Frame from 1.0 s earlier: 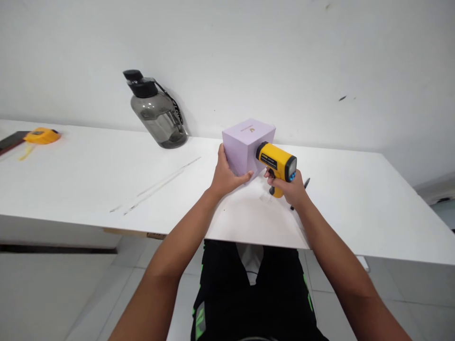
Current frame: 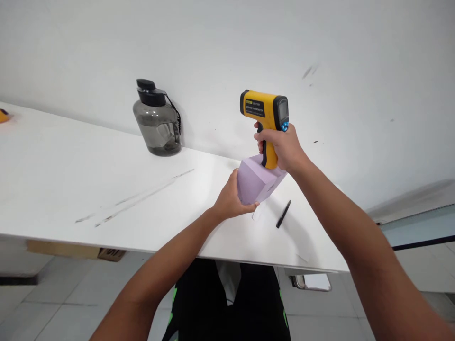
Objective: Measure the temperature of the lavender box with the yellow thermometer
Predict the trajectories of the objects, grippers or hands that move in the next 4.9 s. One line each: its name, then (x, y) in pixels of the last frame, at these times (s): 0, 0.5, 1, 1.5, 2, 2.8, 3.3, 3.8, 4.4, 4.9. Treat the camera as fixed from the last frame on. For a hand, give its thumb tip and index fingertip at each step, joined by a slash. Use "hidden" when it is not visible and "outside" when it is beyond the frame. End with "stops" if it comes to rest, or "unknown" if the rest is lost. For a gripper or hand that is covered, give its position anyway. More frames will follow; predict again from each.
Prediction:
lavender box: (259, 181) (234, 160) (227, 157) (233, 161) (294, 164) (298, 208) (330, 203) (308, 184) (363, 154) (268, 214)
yellow infrared thermometer: (267, 118) (288, 172) (253, 193) (258, 194) (258, 195) (258, 195) (258, 195) (258, 195) (258, 195) hidden
left hand: (258, 205)/(242, 168) (231, 169)/(223, 165) (223, 165)/(222, 163) (226, 165)/(228, 159) (268, 204)/(262, 154) (225, 183)/(217, 169) (223, 182)/(215, 170) (226, 167)/(232, 162) (276, 188)/(248, 156) (222, 186)/(218, 169)
right hand: (256, 133)/(260, 127) (276, 178)/(286, 172) (258, 203)/(261, 189) (259, 189)/(271, 170) (297, 210)/(282, 183) (288, 233)/(292, 219) (297, 227)/(297, 211) (305, 198)/(296, 185) (347, 184)/(333, 163) (291, 230)/(295, 202)

